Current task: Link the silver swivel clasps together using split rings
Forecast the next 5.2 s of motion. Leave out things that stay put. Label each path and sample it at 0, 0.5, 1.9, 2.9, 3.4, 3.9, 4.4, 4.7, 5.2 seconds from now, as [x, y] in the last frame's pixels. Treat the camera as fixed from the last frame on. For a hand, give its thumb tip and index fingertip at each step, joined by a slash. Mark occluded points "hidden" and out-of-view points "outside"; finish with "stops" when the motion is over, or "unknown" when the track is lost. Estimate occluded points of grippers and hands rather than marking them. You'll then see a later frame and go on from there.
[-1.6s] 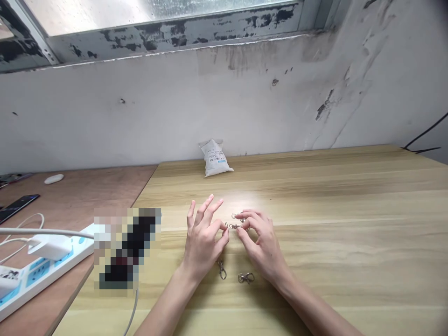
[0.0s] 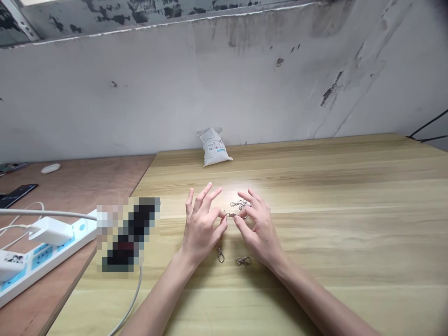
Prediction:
silver swivel clasp: [233, 215] [234, 216] [234, 214] [235, 214] [236, 215] [232, 218] [232, 218] [233, 213] [219, 231]
silver split ring: [226, 214] [229, 216] [228, 213] [231, 215] [230, 216] [228, 219] [227, 219] [218, 232] [210, 230]
left hand: [224, 214]/[225, 220] [230, 217]/[229, 221] [228, 213]/[228, 218] [228, 217]/[229, 216] [225, 215]/[226, 217] [225, 219]/[225, 221] [225, 218]/[226, 221] [222, 215]/[222, 216] [211, 226]/[210, 228]
right hand: [237, 216]/[239, 223] [237, 217]/[238, 224] [238, 216]/[240, 223] [238, 215]/[237, 218] [241, 212]/[240, 216] [236, 218]/[235, 220] [238, 217]/[236, 219] [241, 212]/[239, 214] [225, 232]/[220, 227]

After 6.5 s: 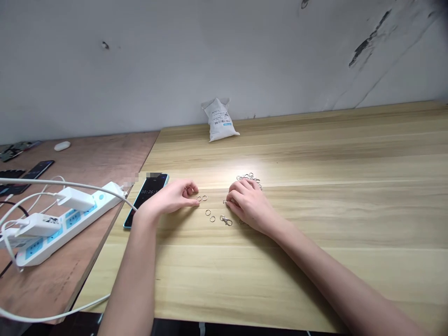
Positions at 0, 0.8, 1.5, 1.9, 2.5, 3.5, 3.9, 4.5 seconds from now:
silver split ring: [199, 199] [201, 200] [197, 203] [196, 201] [196, 200] [207, 198] [211, 199] [214, 197]
silver split ring: [204, 198] [204, 198] [204, 198] [204, 198] [204, 198] [209, 196] [221, 198] [221, 198]
left hand: [201, 203]/[197, 195] [203, 201]/[196, 199] [201, 206]/[195, 202] [197, 203]/[197, 204] [198, 201]/[193, 203] [208, 197]/[204, 200] [213, 200]/[211, 202] [213, 196]/[212, 195]

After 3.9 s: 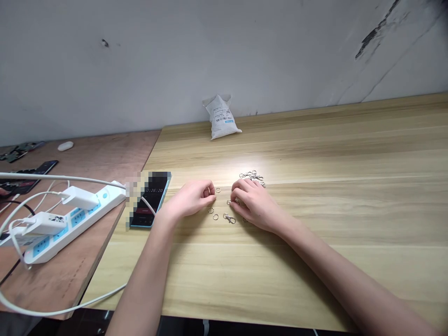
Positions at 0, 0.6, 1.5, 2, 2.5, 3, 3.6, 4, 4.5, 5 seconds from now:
silver swivel clasp: [229, 203] [230, 206] [229, 208] [231, 196] [232, 192] [236, 186] stops
silver split ring: [214, 197] [217, 195] [221, 190] [229, 188] [229, 181] [231, 183] stops
left hand: [216, 198]/[213, 199] [216, 193]/[214, 192] [221, 189]/[219, 194] [227, 189]/[228, 192] [229, 181]/[227, 181] [228, 182]/[228, 185] [231, 183]/[230, 185] [232, 184]/[231, 186] [228, 181]/[229, 184] [230, 181]/[230, 185]
right hand: [233, 201]/[234, 203] [233, 205]/[235, 205] [231, 206]/[235, 208] [233, 195]/[235, 201] [235, 192]/[232, 196] [241, 185]/[239, 188] stops

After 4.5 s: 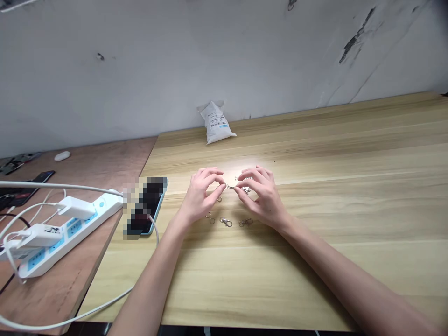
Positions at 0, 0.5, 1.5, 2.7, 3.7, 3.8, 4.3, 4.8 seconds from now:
left hand: [223, 185]/[225, 188] [225, 185]/[225, 188] [226, 186]/[227, 189] [229, 194]/[233, 197] [227, 192]/[228, 192] [227, 191]/[228, 192] [229, 191]/[228, 193] [231, 194]/[232, 197]
right hand: [238, 188]/[237, 191] [236, 189]/[237, 193] [236, 189]/[236, 193] [232, 198]/[234, 203] [237, 188]/[239, 195] [237, 188]/[239, 195] [238, 189]/[239, 195] [234, 195]/[236, 200]

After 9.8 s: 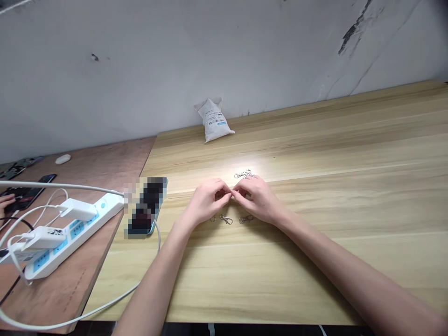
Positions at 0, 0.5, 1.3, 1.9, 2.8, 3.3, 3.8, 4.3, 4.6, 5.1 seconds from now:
left hand: [231, 194]/[231, 197] [230, 195]/[232, 197] [230, 194]/[232, 196] [229, 193]/[231, 195] [226, 190]/[228, 192] [225, 190]/[227, 193] [225, 188]/[227, 189] [225, 188]/[226, 190] [226, 188]/[227, 190] [222, 186]/[224, 187]
right hand: [233, 192]/[236, 198] [234, 192]/[236, 198] [234, 192]/[237, 198] [234, 192]/[235, 197] [237, 188]/[236, 192] [239, 184]/[237, 187] stops

